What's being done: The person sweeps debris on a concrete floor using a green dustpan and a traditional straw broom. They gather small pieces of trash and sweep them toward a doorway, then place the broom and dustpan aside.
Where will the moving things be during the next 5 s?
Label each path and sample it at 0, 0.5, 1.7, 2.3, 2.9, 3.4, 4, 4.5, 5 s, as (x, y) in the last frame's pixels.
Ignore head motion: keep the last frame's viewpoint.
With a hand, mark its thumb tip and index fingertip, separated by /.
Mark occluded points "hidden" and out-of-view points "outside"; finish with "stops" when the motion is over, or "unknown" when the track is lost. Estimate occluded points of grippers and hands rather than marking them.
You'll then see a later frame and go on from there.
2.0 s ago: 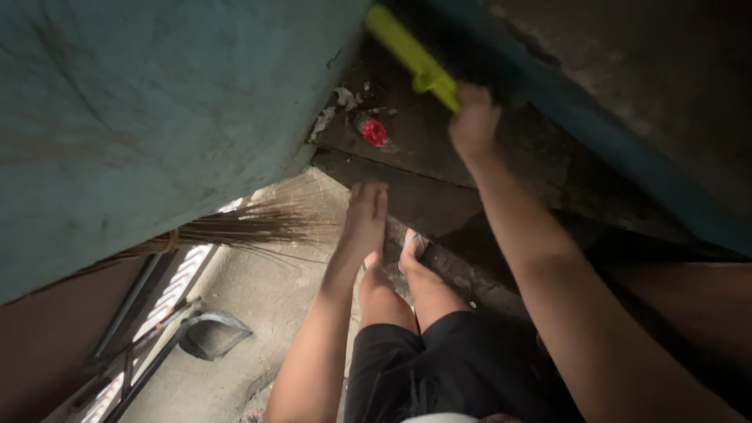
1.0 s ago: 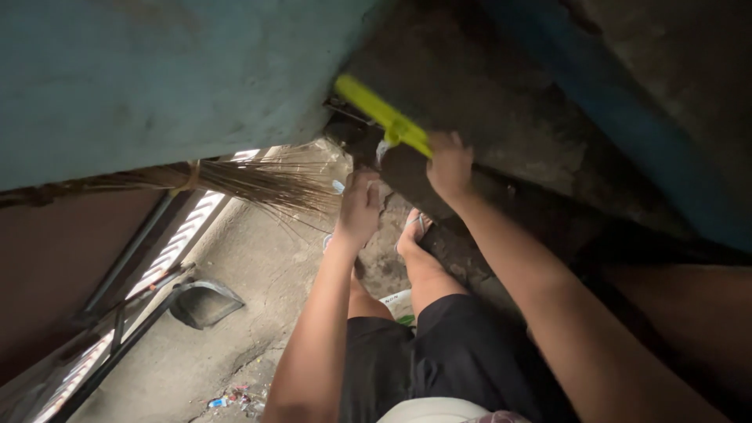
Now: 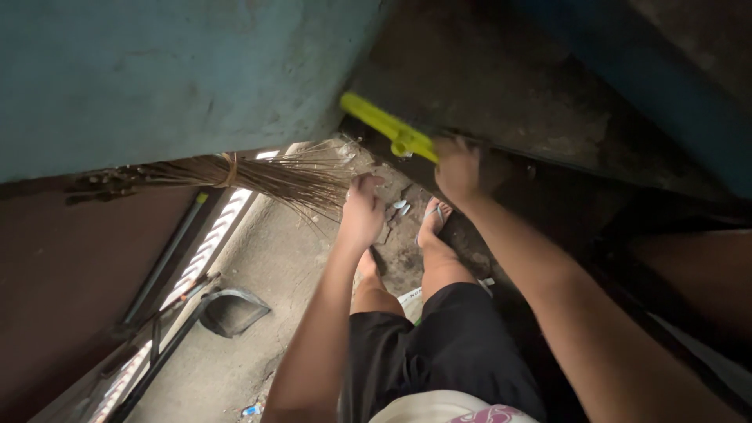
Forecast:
lime green broom head: (394, 128) (387, 133) (539, 225) (489, 200) (412, 167) (363, 166) (371, 159) (397, 170) (396, 218)
crumpled red wrapper: hidden hidden hidden hidden (365, 140) (360, 149) (354, 161) stops
left hand: (375, 198)/(381, 180) (368, 211)/(376, 194) (476, 234)/(490, 221) (441, 235)/(457, 224) (382, 231)/(395, 215) (347, 203)/(339, 190) (350, 209)/(348, 190) (354, 230)/(357, 209) (344, 302)/(352, 288)
right hand: (446, 160)/(443, 136) (427, 181)/(430, 158) (514, 262)/(534, 259) (481, 245)/(498, 234) (429, 210)/(433, 195) (405, 184)/(398, 171) (412, 181)/(406, 165) (423, 212)/(425, 194) (421, 274)/(425, 255)

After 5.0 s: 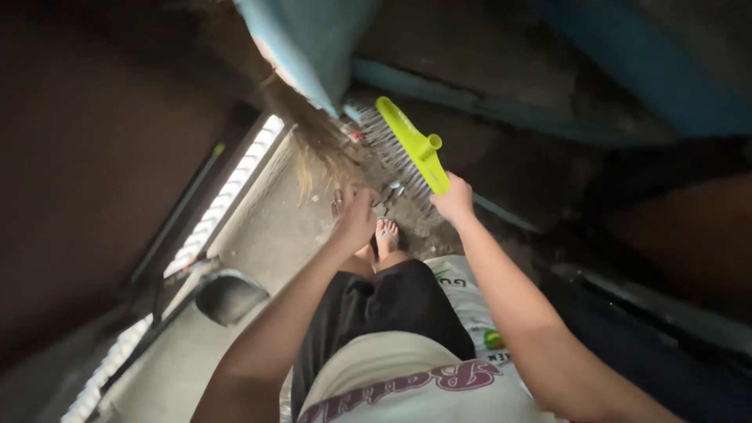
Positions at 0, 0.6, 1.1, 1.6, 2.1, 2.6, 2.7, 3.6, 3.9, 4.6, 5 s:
lime green broom head: (409, 147) (286, 237) (222, 269) (211, 276) (200, 288) (225, 279) (236, 270) (270, 263) (278, 267) (294, 256) (304, 255)
gray metal broom handle: (179, 211) (179, 211) (179, 211) (202, 206) (173, 201) (313, 295) (320, 300) (325, 272) (269, 320) (343, 229) (372, 216)
left hand: (367, 216)/(374, 200) (297, 254)/(261, 228) (218, 275)/(208, 272) (210, 280)/(203, 280) (206, 288)/(189, 279) (258, 275)/(245, 254) (273, 271)/(260, 251) (303, 259)/(290, 237) (307, 259)/(292, 239) (322, 249)/(310, 226) (332, 251)/(322, 230)
right hand: (433, 197)/(435, 181) (343, 236)/(329, 218) (226, 198)/(227, 193) (217, 177)/(218, 176) (214, 190)/(195, 174) (317, 254)/(295, 243) (328, 255)/(306, 247) (344, 238)/(333, 232) (320, 248)/(310, 235) (331, 199)/(342, 148) (354, 200)/(356, 166)

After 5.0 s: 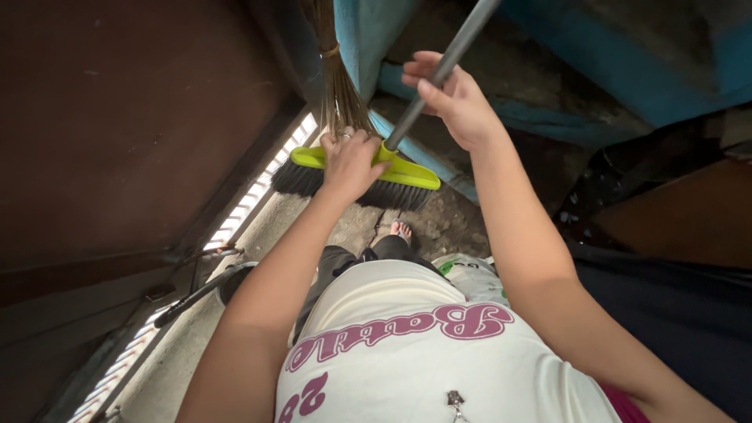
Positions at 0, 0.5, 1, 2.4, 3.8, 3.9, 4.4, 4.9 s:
lime green broom head: (364, 170) (371, 174) (376, 178) (387, 171) (497, 159) (514, 158) (469, 149) (421, 132)
gray metal broom handle: (447, 66) (460, 76) (462, 82) (503, 85) (511, 223) (508, 215) (433, 177) (401, 174)
left hand: (387, 166)/(379, 149) (395, 172)/(385, 155) (400, 177)/(390, 159) (408, 168)/(406, 150) (473, 190)/(485, 174) (461, 189)/(471, 175) (417, 168)/(413, 155) (367, 158)/(368, 144)
right hand: (422, 86)/(422, 68) (430, 107)/(430, 90) (425, 119)/(433, 97) (479, 66)/(469, 98) (502, 214)/(501, 220) (498, 214)/(500, 219) (429, 173)/(426, 175) (395, 179)/(401, 174)

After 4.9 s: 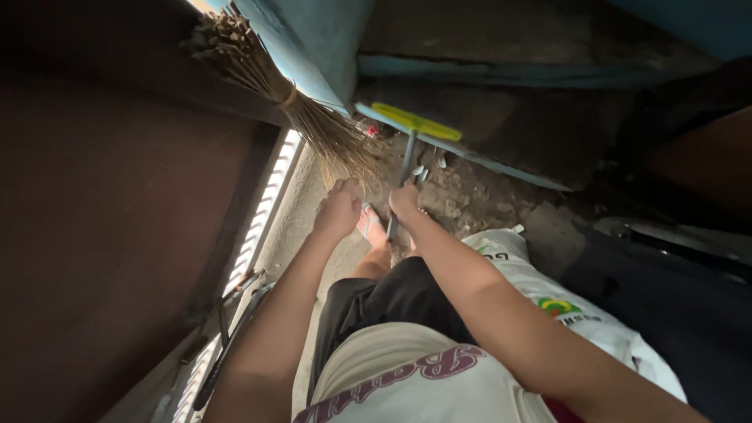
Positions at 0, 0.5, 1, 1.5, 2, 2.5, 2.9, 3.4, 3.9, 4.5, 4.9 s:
lime green broom head: (416, 121) (448, 104) (419, 58) outside outside outside outside stops
gray metal broom handle: (402, 186) (462, 188) outside outside outside outside hidden hidden hidden hidden hidden
straw stick broom: (294, 103) (294, 103) (294, 103) (294, 103) (294, 103) (294, 103) (295, 105) (320, 105) (540, 161) (544, 284) (549, 306)
left hand: (357, 201)/(356, 182) (433, 176)/(443, 133) outside (392, 29)/outside (392, 48)/(369, 20) (351, 85)/(328, 78) (312, 97)/(261, 105) (338, 100)/(301, 87) (576, 207)/(561, 180) (537, 299)/(591, 292) (541, 338)/(601, 325)
right hand: (396, 190)/(402, 181) (457, 192)/(444, 174) outside outside outside outside (397, 52)/(402, 17) (391, 204)/(392, 196) (565, 204)/(510, 193) (565, 262)/(552, 260) (590, 285)/(581, 273)

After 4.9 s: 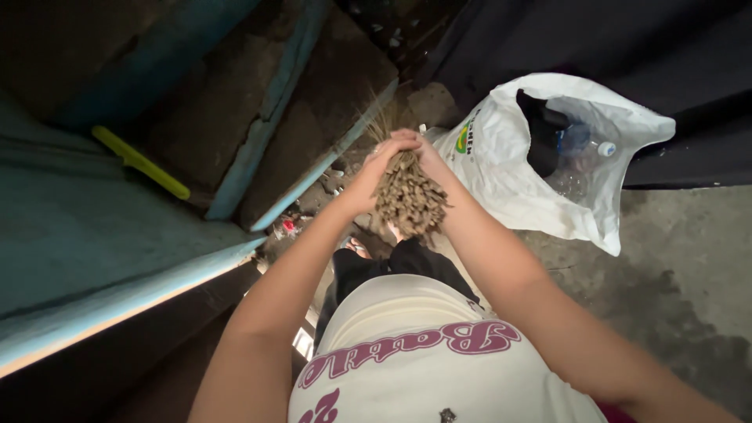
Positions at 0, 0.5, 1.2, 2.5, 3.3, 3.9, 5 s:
straw stick broom: (402, 170) (399, 61) outside (410, 24) (424, 12) (421, 8) outside
left hand: (415, 189)/(417, 144) (408, 116)/(389, 42) (418, 39)/outside (363, 36)/(350, 16) (365, 41)/(354, 24) (368, 30)/(355, 14) (373, 32)/(364, 13)
right hand: (402, 133)/(389, 137) (393, 16)/(378, 37) outside (404, 5)/(392, 20) outside outside/(406, 2) outside

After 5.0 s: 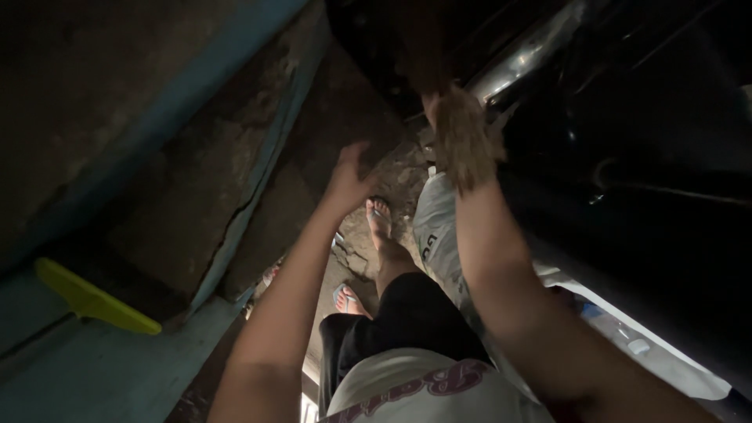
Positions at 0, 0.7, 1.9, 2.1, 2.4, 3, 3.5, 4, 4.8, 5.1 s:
straw stick broom: (452, 112) (476, 138) (422, 258) (429, 296) (430, 250) (428, 308) (412, 301) (419, 304) (442, 358) (424, 378)
left hand: (375, 176)/(366, 143) (377, 176)/(367, 143) (356, 220)/(348, 186) (359, 243)/(352, 212) (363, 255)/(355, 224) (376, 274)/(371, 243) (364, 286)/(358, 253) (354, 309)/(343, 279) (358, 400)/(336, 381) (362, 418)/(339, 401)
right hand: (456, 84)/(430, 86) (477, 97)/(467, 87) (424, 242)/(411, 245) (434, 269)/(420, 272) (433, 235)/(420, 242) (433, 287)/(426, 287) (415, 289)/(412, 282) (415, 296)/(413, 298) (429, 356)/(433, 352) (418, 382)/(421, 362)

